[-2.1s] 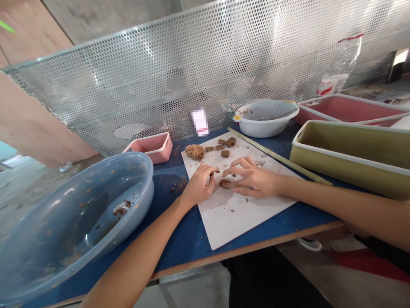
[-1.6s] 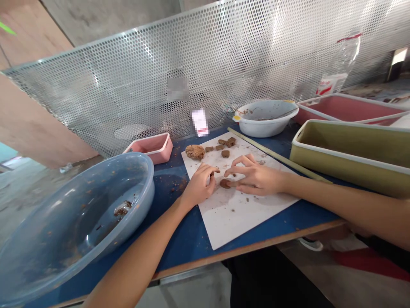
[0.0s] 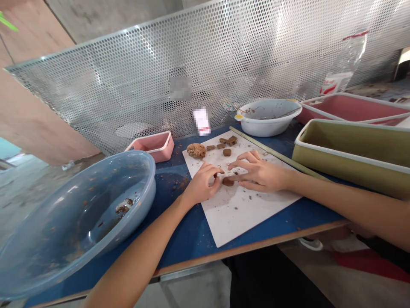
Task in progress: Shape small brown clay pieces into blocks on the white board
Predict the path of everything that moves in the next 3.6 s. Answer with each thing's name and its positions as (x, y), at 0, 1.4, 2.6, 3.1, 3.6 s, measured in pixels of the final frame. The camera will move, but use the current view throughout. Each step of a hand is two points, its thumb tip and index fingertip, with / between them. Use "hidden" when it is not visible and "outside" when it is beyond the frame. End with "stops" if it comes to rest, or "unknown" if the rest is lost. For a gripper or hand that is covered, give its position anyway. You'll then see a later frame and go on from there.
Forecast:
left hand: (219, 177)/(225, 176) (229, 186)/(229, 178) (230, 184)/(227, 172) (210, 170)/(216, 168) (211, 171)/(217, 169)
right hand: (239, 183)/(227, 181) (238, 174)/(237, 177) (238, 183)/(227, 181) (237, 186)/(227, 185) (235, 186)/(226, 184)

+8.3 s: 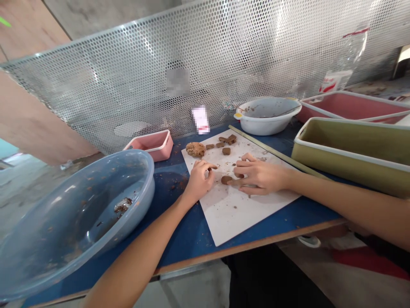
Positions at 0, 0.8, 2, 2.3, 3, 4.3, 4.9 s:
left hand: (211, 170)/(217, 171) (211, 187)/(223, 185) (211, 184)/(221, 187) (210, 182)/(221, 178) (205, 175)/(215, 170) stops
right hand: (238, 189)/(228, 186) (237, 198)/(234, 180) (234, 192)/(230, 179) (232, 192)/(229, 180) stops

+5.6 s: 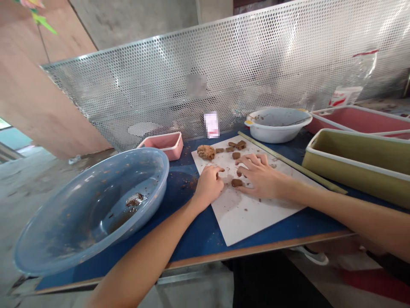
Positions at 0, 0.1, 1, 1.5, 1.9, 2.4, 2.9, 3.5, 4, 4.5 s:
small brown clay block: (237, 182) (237, 183) (236, 182) (236, 182) (236, 181) (237, 178) stops
right hand: (236, 186)/(238, 178) (236, 186)/(238, 179) (236, 183)/(240, 184) (236, 182)/(240, 183) (236, 181)/(241, 183) (236, 179)/(242, 180) (238, 174)/(243, 175) (239, 178)/(245, 176) (238, 179)/(244, 177) (240, 182)/(244, 178)

